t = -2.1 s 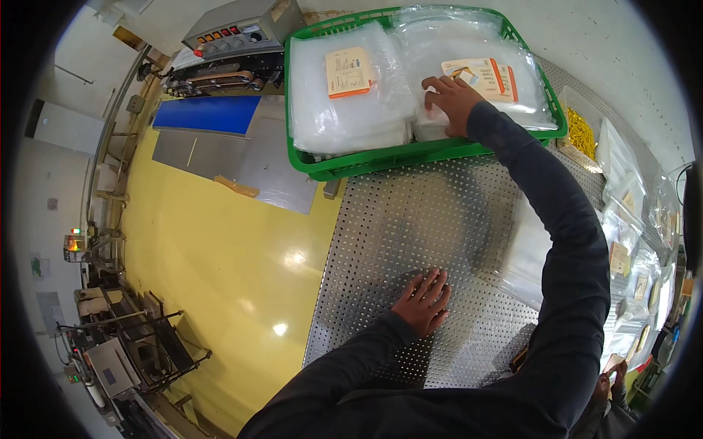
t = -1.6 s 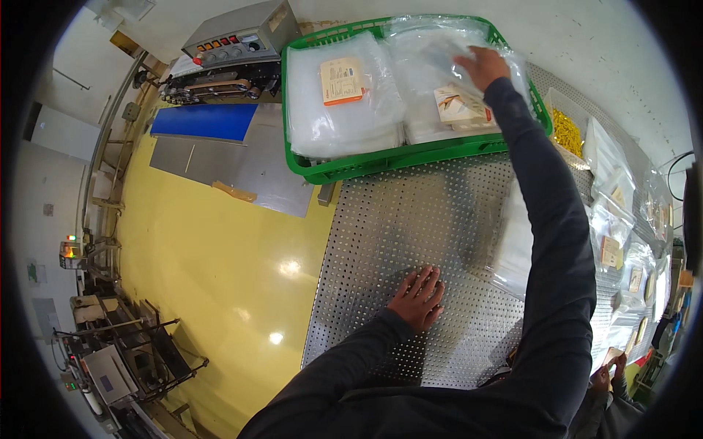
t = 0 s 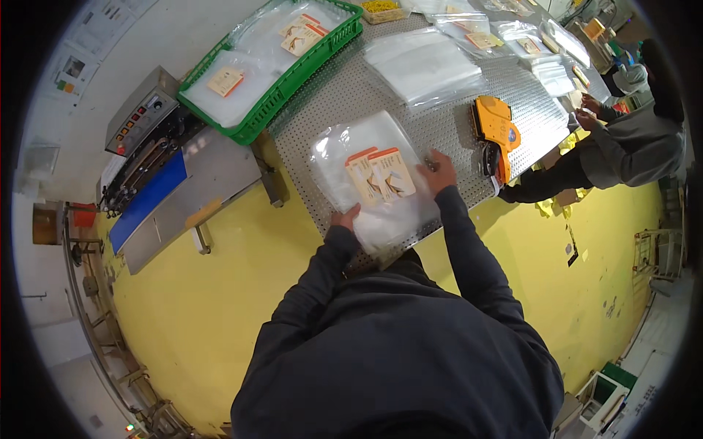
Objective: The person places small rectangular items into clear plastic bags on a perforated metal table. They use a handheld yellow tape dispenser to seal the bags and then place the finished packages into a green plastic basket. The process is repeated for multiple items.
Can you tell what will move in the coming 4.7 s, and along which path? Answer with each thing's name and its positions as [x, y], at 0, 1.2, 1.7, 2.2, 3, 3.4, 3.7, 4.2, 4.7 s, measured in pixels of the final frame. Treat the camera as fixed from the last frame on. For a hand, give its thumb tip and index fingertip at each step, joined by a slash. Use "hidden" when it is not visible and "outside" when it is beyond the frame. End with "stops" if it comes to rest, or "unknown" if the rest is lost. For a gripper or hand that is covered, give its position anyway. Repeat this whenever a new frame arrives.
stack of clear plastic bags with orange labels: [371, 184] [385, 189] [390, 176] [407, 171] stops
yellow handheld label gun: [497, 130] [497, 130] [497, 130] [494, 129] [486, 131] [485, 129] [484, 128] [469, 149] [475, 141]
left hand: [356, 204]/[356, 206] [345, 213]/[335, 193] [361, 228]/[348, 201] [370, 240]/[351, 210] [356, 222]/[323, 192] [396, 190]/[393, 192] [415, 212]/[414, 208] [414, 201]/[410, 201] [422, 193]/[422, 185]
right hand: [419, 169]/[430, 157] [436, 190]/[441, 185] [450, 166]/[456, 154] [496, 169]/[502, 165] [487, 184]/[487, 179] [485, 164]/[490, 164] [475, 154]/[497, 157] [462, 171]/[464, 170] [468, 183]/[472, 172]

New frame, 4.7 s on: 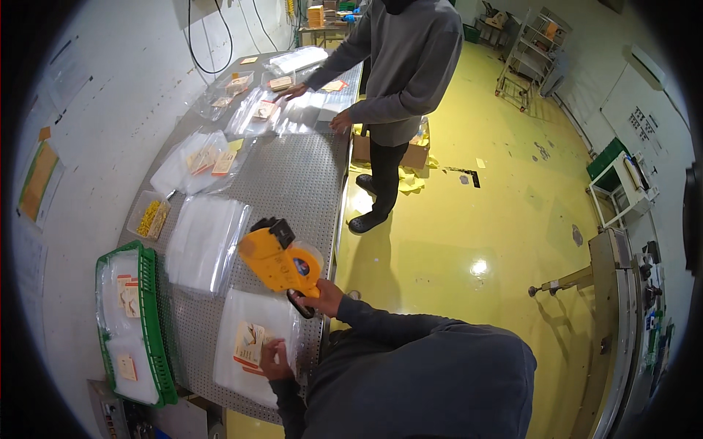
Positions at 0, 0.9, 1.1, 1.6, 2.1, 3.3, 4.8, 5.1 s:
yellow handheld label gun: [279, 260] [222, 273] [229, 284] [274, 282] [236, 277] [254, 301] [301, 287] [313, 291]
left hand: [281, 344]/[276, 338] [325, 345]/[320, 345] [320, 344]/[316, 344] [321, 362]/[323, 355] [327, 331]/[322, 332] [248, 361]/[252, 365] [251, 355]/[258, 344] [257, 356]/[261, 349]
right hand: [298, 303]/[296, 288] [237, 311]/[233, 287] [246, 318]/[241, 294] [285, 322]/[283, 315] [268, 312]/[251, 282] [275, 335]/[267, 319] [321, 313]/[307, 304] [332, 314]/[317, 304]

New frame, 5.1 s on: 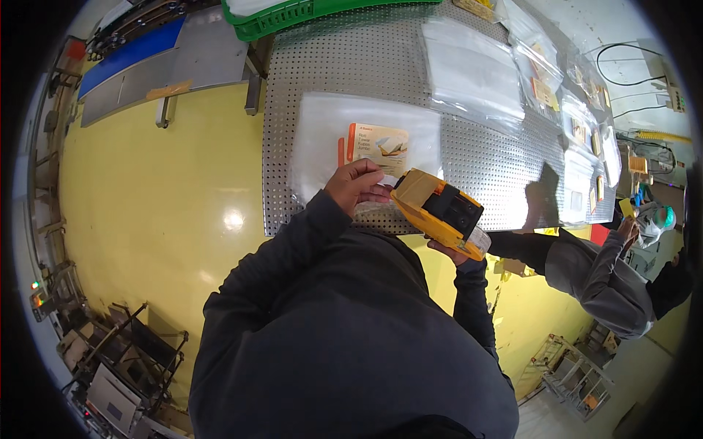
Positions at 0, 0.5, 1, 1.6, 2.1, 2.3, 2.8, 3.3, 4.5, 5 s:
yellow handheld label gun: [440, 213] [479, 204] [490, 199] [486, 196] [486, 197] [485, 196] [486, 195] [485, 193] [462, 194] [440, 219]
single clear plastic bag with orange label: [377, 145] [377, 145] [377, 145] [377, 145] [377, 145] [377, 145] [377, 145] [373, 154] [386, 77] [386, 77]
small white sticker: [387, 182] [371, 169] [361, 166] hidden hidden hidden hidden hidden hidden hidden
left hand: [378, 171]/[385, 172] [355, 157]/[364, 167] [364, 163]/[360, 163] [362, 158]/[357, 161] [360, 159]/[353, 163] [360, 160]/[349, 165] [361, 162]/[351, 166] [328, 169]/[335, 149] [373, 180]/[374, 159] [414, 212]/[435, 194]
right hand: [427, 246]/[432, 223] [447, 231]/[449, 218] [461, 212]/[455, 211] [458, 213]/[453, 209] [458, 213]/[453, 209] [457, 213]/[453, 209] [456, 211]/[452, 209] [458, 210]/[452, 208] [436, 230]/[442, 217] [447, 244]/[452, 231]

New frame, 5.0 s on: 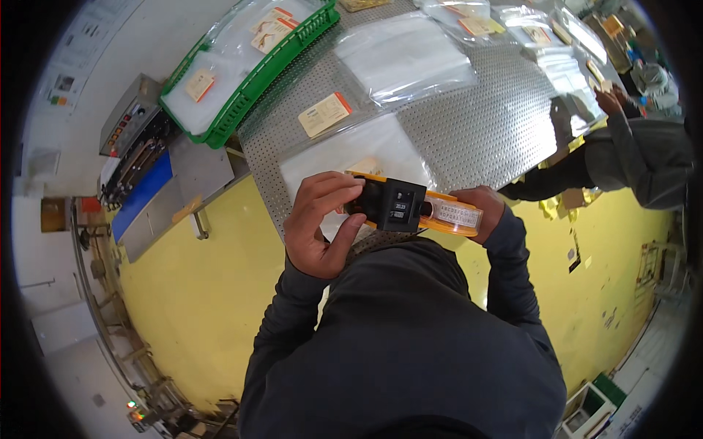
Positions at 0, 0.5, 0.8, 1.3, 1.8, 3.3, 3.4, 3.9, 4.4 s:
yellow handheld label gun: [409, 205] [406, 227] stops
left hand: [360, 214]/[359, 192] [359, 216]/[358, 214] [357, 210]/[358, 210] [354, 208]/[356, 207] [353, 207]/[357, 202] [358, 214]/[359, 214] [357, 214]/[359, 214] [349, 211]/[351, 213] [351, 213]/[357, 207]
right hand: [447, 222]/[446, 208] [450, 236]/[447, 222] [450, 237]/[447, 222] [450, 236]/[451, 226] [450, 236]/[450, 223] stops

